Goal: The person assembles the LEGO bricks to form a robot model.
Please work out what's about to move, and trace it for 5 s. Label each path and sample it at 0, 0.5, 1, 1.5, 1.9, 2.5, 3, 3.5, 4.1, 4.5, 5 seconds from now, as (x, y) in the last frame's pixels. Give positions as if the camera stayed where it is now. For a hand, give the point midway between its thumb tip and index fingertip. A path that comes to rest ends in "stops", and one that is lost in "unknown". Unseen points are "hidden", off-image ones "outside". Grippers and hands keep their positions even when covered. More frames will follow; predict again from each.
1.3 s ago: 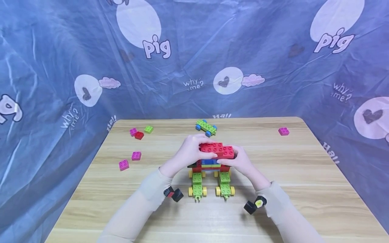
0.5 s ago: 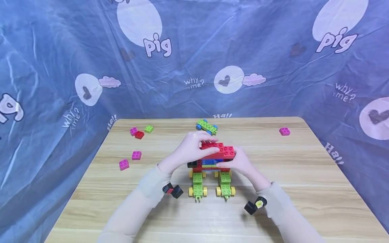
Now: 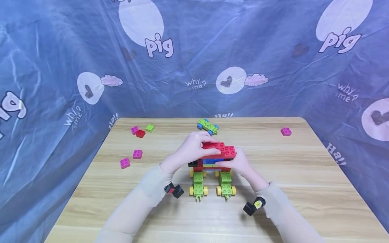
left hand: (224, 148) (224, 147) (224, 146) (224, 147) (224, 147) (224, 147) (225, 147) (223, 144) (217, 147) (210, 150) (208, 151)
right hand: (220, 158) (221, 155) (221, 156) (221, 156) (222, 156) (221, 156) (221, 156) (221, 156) (221, 156) (223, 155) (230, 144)

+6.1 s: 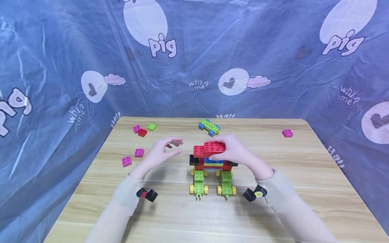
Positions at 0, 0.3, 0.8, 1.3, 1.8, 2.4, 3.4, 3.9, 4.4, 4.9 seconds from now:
pink square brick: (127, 161) (127, 161) (127, 161) (127, 161) (127, 161) (127, 161) (141, 146) (165, 142) (185, 143) (190, 147)
left hand: (185, 146) (168, 143) (141, 145) (129, 152) (129, 160) (130, 162) (144, 146) (171, 142) (192, 144) (196, 149)

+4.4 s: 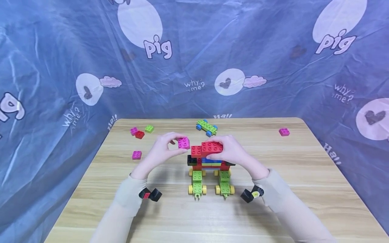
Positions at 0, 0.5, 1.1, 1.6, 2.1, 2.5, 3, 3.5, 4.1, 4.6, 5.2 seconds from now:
pink square brick: (184, 143) (188, 147) stops
left hand: (189, 145) (194, 149) (196, 150) (197, 150) (197, 150) (197, 150) (197, 150) (197, 150) (192, 148) (176, 141) (152, 139)

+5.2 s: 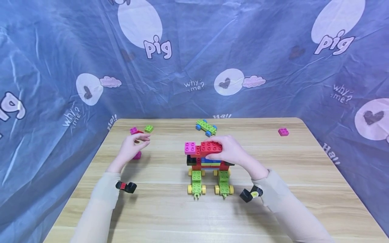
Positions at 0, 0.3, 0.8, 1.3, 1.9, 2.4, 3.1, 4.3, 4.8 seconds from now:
pink square brick: (137, 156) (137, 156) (137, 156) (137, 156) (137, 155) (136, 154) (144, 144) (178, 141) (182, 143)
left hand: (152, 139) (143, 142) (139, 147) (142, 154) (140, 155) (141, 155) (147, 145) (183, 142) (187, 145)
right hand: (208, 151) (207, 151) (208, 150) (207, 148) (195, 145) (195, 148) stops

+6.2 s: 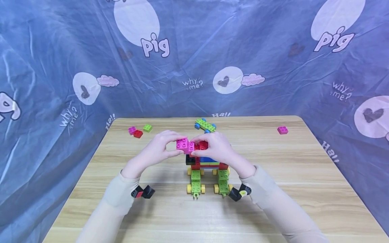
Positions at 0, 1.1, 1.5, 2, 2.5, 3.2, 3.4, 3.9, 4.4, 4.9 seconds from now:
left hand: (188, 145) (189, 146) (189, 146) (188, 146) (189, 146) (187, 141) (187, 142) (182, 140) (152, 125) (136, 128)

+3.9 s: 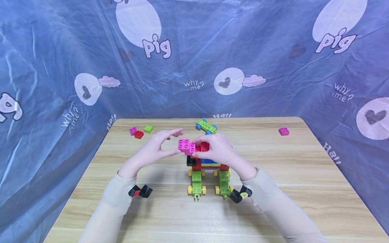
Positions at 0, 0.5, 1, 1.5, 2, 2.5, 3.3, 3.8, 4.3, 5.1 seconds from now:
pink square brick: (133, 131) (133, 131) (133, 131) (133, 131) (133, 131) (134, 130) (133, 131) (132, 134) (130, 136) (129, 138)
left hand: (183, 141) (154, 126) (137, 129) (129, 130) (129, 130) (132, 132) (133, 135) (132, 138) (130, 140) (129, 138)

